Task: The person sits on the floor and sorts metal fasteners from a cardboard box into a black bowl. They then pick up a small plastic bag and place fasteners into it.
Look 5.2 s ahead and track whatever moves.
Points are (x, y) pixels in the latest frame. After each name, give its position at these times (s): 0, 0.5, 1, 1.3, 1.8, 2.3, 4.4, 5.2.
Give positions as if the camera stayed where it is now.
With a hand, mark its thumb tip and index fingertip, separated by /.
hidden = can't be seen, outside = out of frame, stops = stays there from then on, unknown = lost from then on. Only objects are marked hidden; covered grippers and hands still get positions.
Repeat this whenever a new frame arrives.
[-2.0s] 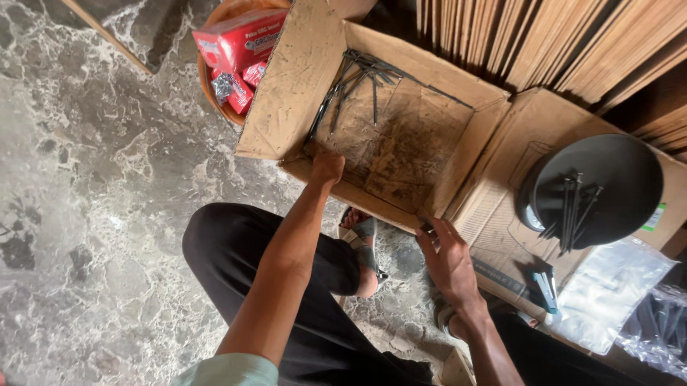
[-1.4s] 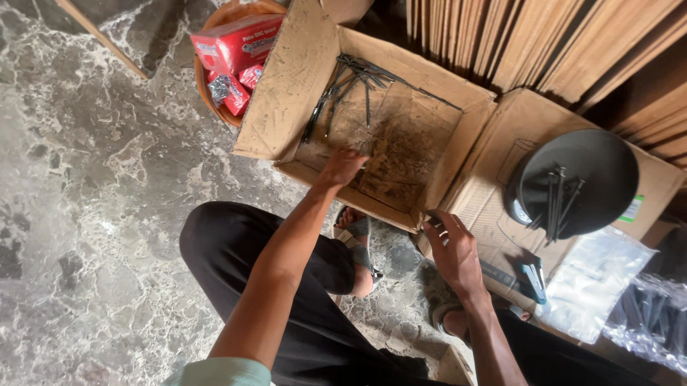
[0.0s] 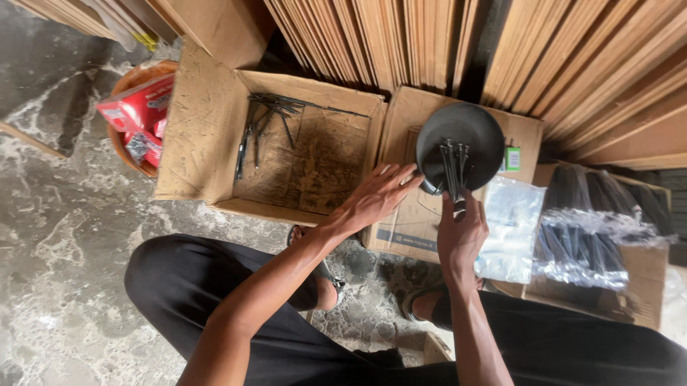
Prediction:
long dark nail: (257, 150) (257, 150) (255, 143) (272, 140) (393, 172) (461, 178) hidden hidden
long dark nail: hidden hidden hidden hidden hidden hidden (293, 152) (466, 190)
left hand: (401, 191)/(424, 178) (277, 168)/(268, 158) (254, 157)/(254, 155) (283, 153)/(278, 156) (387, 180)/(383, 179) (447, 215)/(440, 208) (292, 154)/(295, 152) (411, 199)/(423, 184)
right hand: (449, 191)/(462, 187) (338, 212)/(338, 198) (312, 213)/(311, 199) (330, 215)/(331, 199) (405, 190)/(394, 188) (467, 193)/(463, 195) (360, 219)/(361, 207) (460, 214)/(453, 209)

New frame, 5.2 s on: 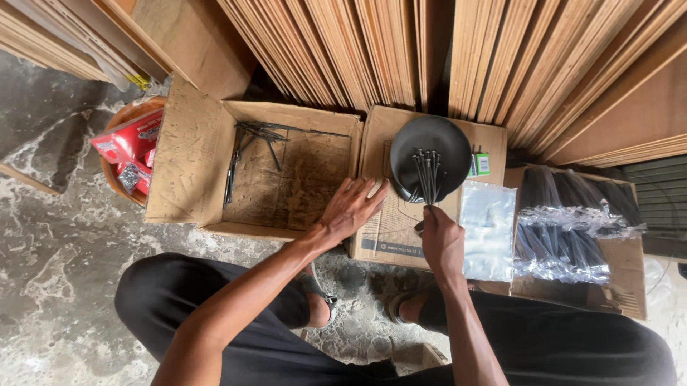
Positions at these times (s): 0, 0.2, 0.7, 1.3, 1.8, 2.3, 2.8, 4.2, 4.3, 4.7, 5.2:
long dark nail: (274, 155) (274, 155) (274, 155) (270, 152) (281, 162) (376, 177) (429, 181) hidden hidden hidden hidden
long dark nail: hidden hidden hidden hidden hidden hidden (274, 170) (270, 175) (274, 174) (281, 167) (369, 192)
left hand: (380, 201)/(389, 185) (384, 207)/(391, 193) (319, 181)/(315, 179) (279, 170)/(268, 166) (292, 177)/(288, 179) (376, 189)/(370, 188) (413, 216)/(403, 210) (275, 184)/(279, 176) (277, 184)/(281, 179) (294, 174)/(293, 174) (367, 188)/(376, 188)
right hand: (427, 211)/(421, 208) (432, 202)/(433, 199) (367, 214)/(367, 201) (330, 216)/(333, 204) (342, 216)/(342, 205) (387, 202)/(382, 193) (426, 201)/(427, 198) (323, 217)/(324, 209) (324, 219)/(325, 211) (340, 214)/(344, 195) (391, 216)/(389, 207)

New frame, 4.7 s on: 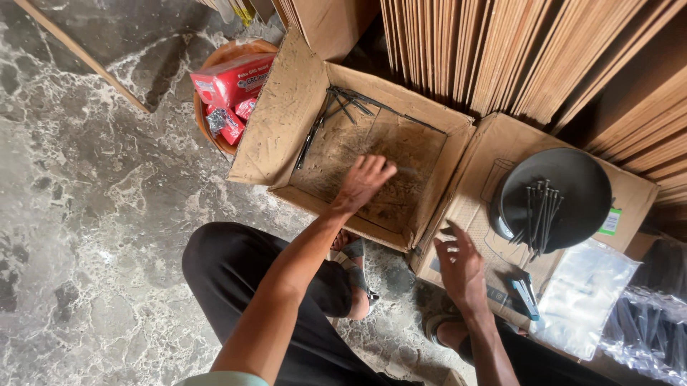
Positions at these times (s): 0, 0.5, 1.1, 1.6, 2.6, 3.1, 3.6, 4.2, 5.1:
long dark nail: (383, 163) (510, 254) (595, 258) hidden hidden hidden hidden hidden hidden
long dark nail: hidden hidden (351, 110) (351, 110) (347, 119) (412, 148) (528, 233) (559, 229) hidden
left hand: (388, 168)/(387, 167) (483, 226)/(495, 230) (478, 219)/(472, 210) (386, 162)/(380, 161) (364, 136)/(360, 147) (431, 169)/(425, 177) (515, 265)/(499, 256) (480, 222)/(477, 220) (340, 137)/(340, 129)
right hand: (437, 239)/(446, 218) (500, 266)/(501, 254) (558, 261)/(559, 254) (440, 235)/(440, 219) (399, 225)/(399, 211) (440, 219)/(434, 208) (508, 244)/(509, 238) (539, 248)/(551, 241) (385, 218)/(387, 206)

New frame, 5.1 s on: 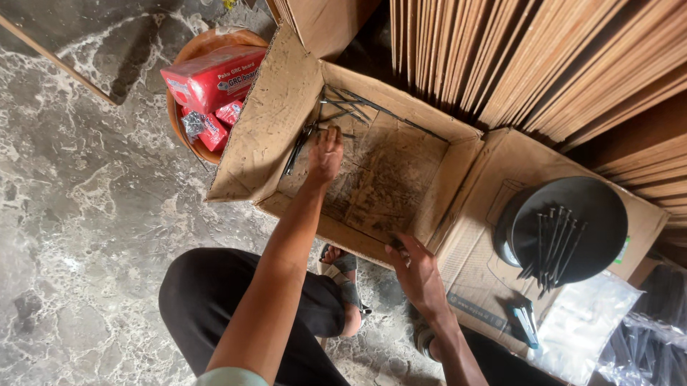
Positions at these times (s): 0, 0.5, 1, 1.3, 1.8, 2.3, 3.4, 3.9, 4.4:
long dark nail: (337, 133) (343, 139) (416, 199) (477, 237) (596, 287) hidden hidden hidden hidden
long dark nail: hidden hidden hidden hidden hidden hidden (305, 128) (310, 115) (322, 122)
left hand: (337, 142)/(337, 134) (336, 146)/(342, 143) (407, 197)/(413, 201) (477, 266)/(487, 265) (508, 294)/(546, 295) (485, 262)/(504, 258) (317, 148)/(310, 138) (311, 131)/(307, 116) (325, 143)/(327, 144)
right hand: (389, 247)/(391, 233) (401, 259)/(402, 247) (429, 274)/(433, 254) (486, 287)/(489, 268) (575, 319)/(570, 306) (526, 306)/(529, 290) (371, 253)/(376, 235) (384, 268)/(387, 253) (384, 268)/(385, 255)

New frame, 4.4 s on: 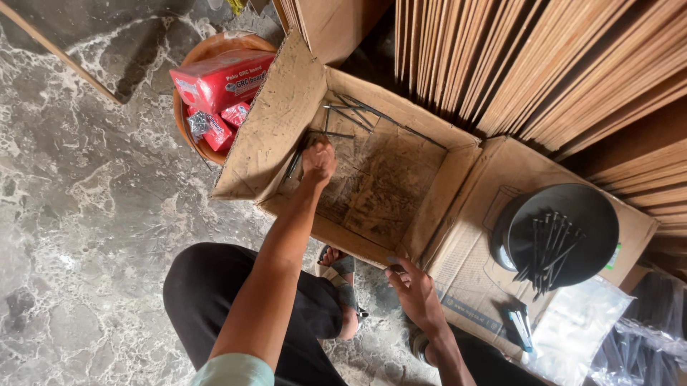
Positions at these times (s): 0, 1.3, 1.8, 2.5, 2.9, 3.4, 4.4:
long dark nail: (325, 129) (591, 287) (589, 285) hidden hidden hidden hidden
long dark nail: hidden (326, 152) (326, 152) (326, 152) (319, 147) (403, 173) (530, 289)
left hand: (327, 149)/(330, 150) (539, 312)/(530, 304) (470, 230)/(462, 218) (327, 167)/(311, 157) (322, 156)/(319, 161) (407, 192)/(403, 188) (532, 326)/(518, 314)
right hand: (387, 272)/(387, 259) (582, 313)/(575, 306) (569, 331)/(572, 318) (397, 276)/(398, 267) (403, 267)/(401, 260) (425, 291)/(428, 272) (503, 335)/(497, 324)

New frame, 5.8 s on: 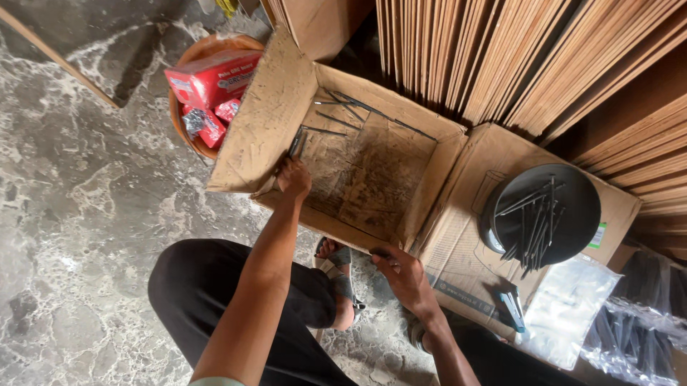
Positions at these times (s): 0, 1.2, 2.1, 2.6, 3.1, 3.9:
long dark nail: (298, 148) (474, 242) hidden hidden hidden hidden
long dark nail: hidden (293, 156) (293, 156) (291, 141) (306, 151) (535, 274)
left hand: (300, 162)/(292, 156) (461, 224)/(487, 226) (359, 181)/(357, 176) (297, 158)/(290, 151) (314, 176)/(308, 171) (497, 247)/(491, 242)
right hand: (372, 254)/(371, 248) (461, 269)/(465, 253) (436, 262)/(437, 251) (369, 243)/(370, 236) (386, 253)/(384, 245) (457, 276)/(455, 271)

